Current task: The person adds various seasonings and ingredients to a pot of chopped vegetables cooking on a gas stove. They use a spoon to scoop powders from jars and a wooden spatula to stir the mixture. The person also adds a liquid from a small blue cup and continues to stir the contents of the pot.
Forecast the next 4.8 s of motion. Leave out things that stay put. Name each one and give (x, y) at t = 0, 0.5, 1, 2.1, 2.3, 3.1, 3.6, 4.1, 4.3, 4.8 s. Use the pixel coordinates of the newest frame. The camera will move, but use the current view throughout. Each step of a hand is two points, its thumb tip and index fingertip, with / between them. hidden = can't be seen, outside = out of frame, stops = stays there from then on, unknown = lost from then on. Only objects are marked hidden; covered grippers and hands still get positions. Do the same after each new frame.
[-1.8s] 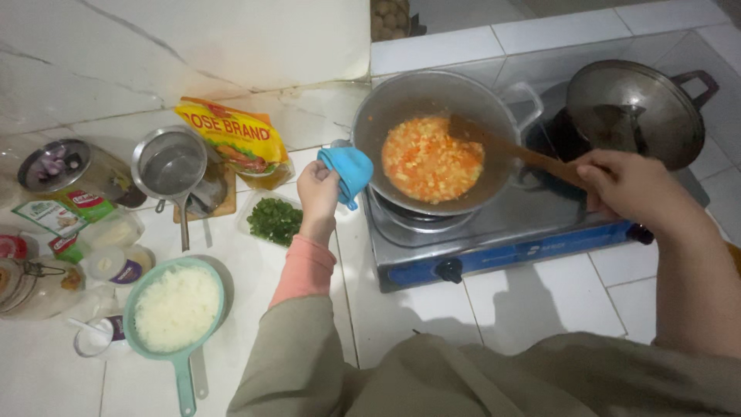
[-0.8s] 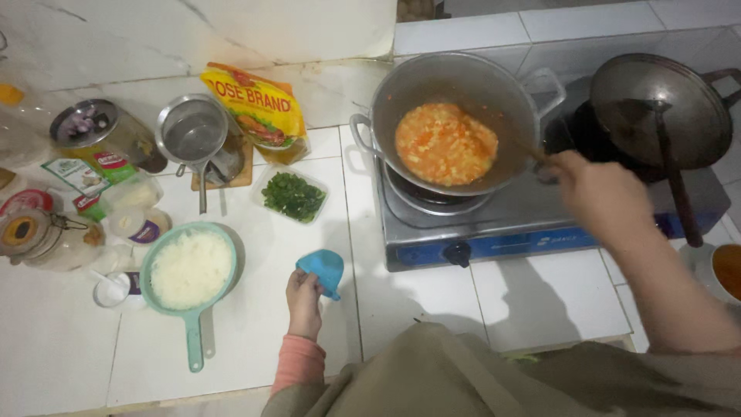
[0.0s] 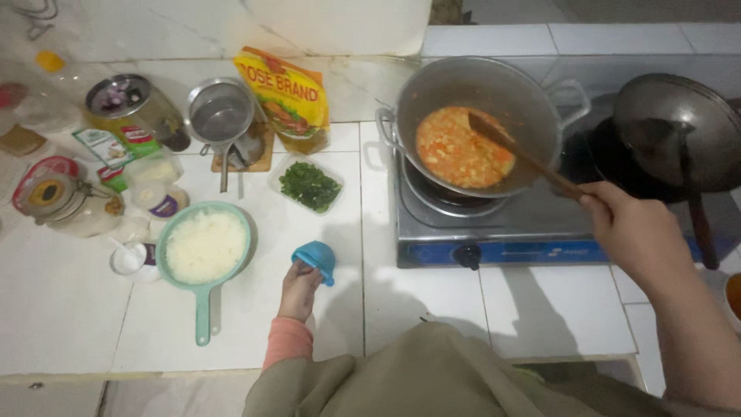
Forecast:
blue silicone pot holder: (315, 259) (302, 254) (300, 252) (286, 254) (286, 254) (286, 254) (286, 254) (286, 254) (286, 254) (293, 258)
wooden spatula: (529, 160) (526, 151) (512, 173) hidden hidden hidden hidden (527, 128) (527, 128) (545, 92)
left hand: (315, 269)/(310, 254) (291, 267)/(281, 261) (310, 276)/(287, 267) (151, 347)/(150, 316) (43, 406)/(56, 368) outside outside/(18, 353) (230, 292)/(230, 282) (279, 270)/(261, 270) (296, 250)/(282, 252)
right hand: (588, 198)/(590, 188) (576, 222)/(580, 212) (561, 237)/(564, 231) unknown

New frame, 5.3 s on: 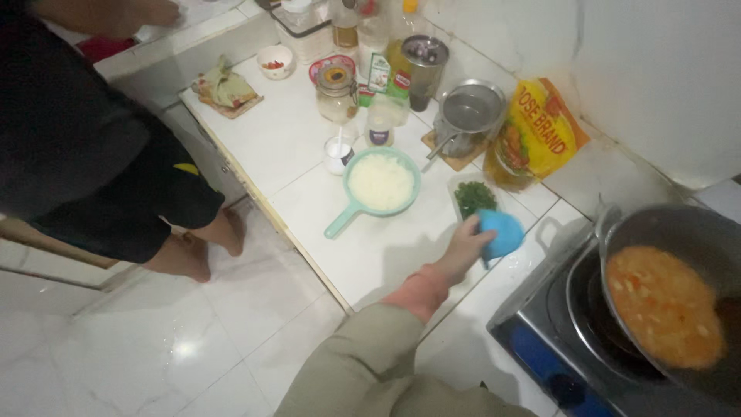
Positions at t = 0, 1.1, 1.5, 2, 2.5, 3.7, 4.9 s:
blue silicone pot holder: (500, 233) (581, 223) (603, 235) (602, 234) (604, 234) (601, 233) (595, 239)
wooden spatula: hidden (704, 344) outside outside outside outside outside
left hand: (491, 233)/(490, 225) (571, 213)/(575, 210) (604, 227)/(596, 223) (601, 229)/(593, 220) (602, 230)/(595, 221) (600, 230)/(586, 212) (590, 231)/(582, 217)
right hand: (702, 299)/(719, 284) outside outside outside outside outside outside

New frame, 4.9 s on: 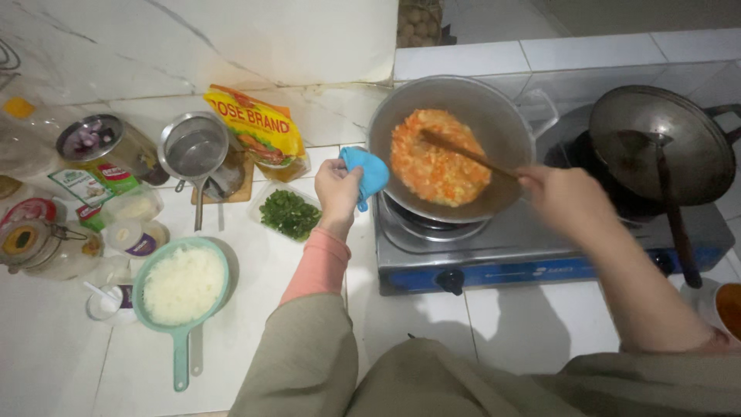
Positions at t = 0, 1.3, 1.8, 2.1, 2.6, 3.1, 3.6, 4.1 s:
blue silicone pot holder: (366, 173) (368, 171) (367, 173) (366, 173) (368, 170) (367, 174) (354, 181) (323, 243)
wooden spatula: (477, 159) (524, 161) (505, 200) (481, 147) (495, 135) (501, 183) (533, 157) (526, 161)
left hand: (360, 168)/(348, 162) (361, 169)/(350, 163) (361, 169)/(350, 162) (360, 168)/(349, 162) (361, 169)/(351, 162) (361, 171)/(350, 164) (343, 185)/(333, 177) (307, 246)/(306, 238)
right hand: (525, 182)/(523, 172) (562, 182)/(561, 174) (582, 199)/(575, 196) (522, 170)/(519, 164) (530, 162)/(529, 155) (555, 199)/(552, 196) (563, 182)/(565, 177) (568, 183)/(573, 172)

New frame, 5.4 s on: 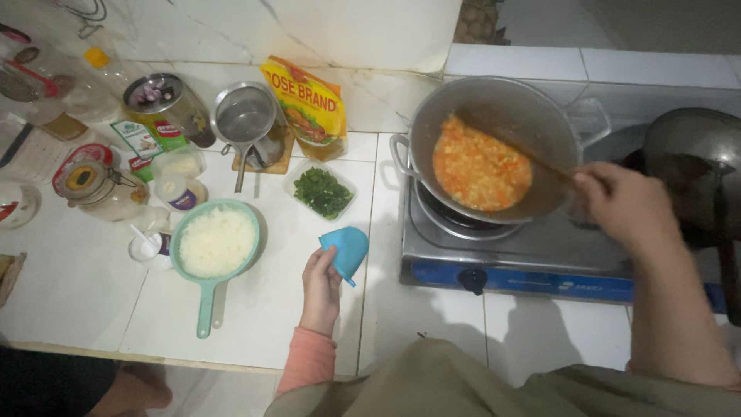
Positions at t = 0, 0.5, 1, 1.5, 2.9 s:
blue silicone pot holder: (345, 249) (342, 255) (344, 258) (348, 265) (336, 272)
wooden spatula: (523, 153) (492, 175) (495, 163) (600, 155) (561, 135)
left hand: (331, 248)/(335, 246) (328, 254)/(332, 254) (328, 256)/(334, 253) (333, 264)/(337, 264) (322, 272)/(327, 270)
right hand: (579, 177)/(577, 171) (560, 204)/(558, 196) (556, 190)/(554, 183) (644, 185)/(646, 173) (608, 157)/(609, 152)

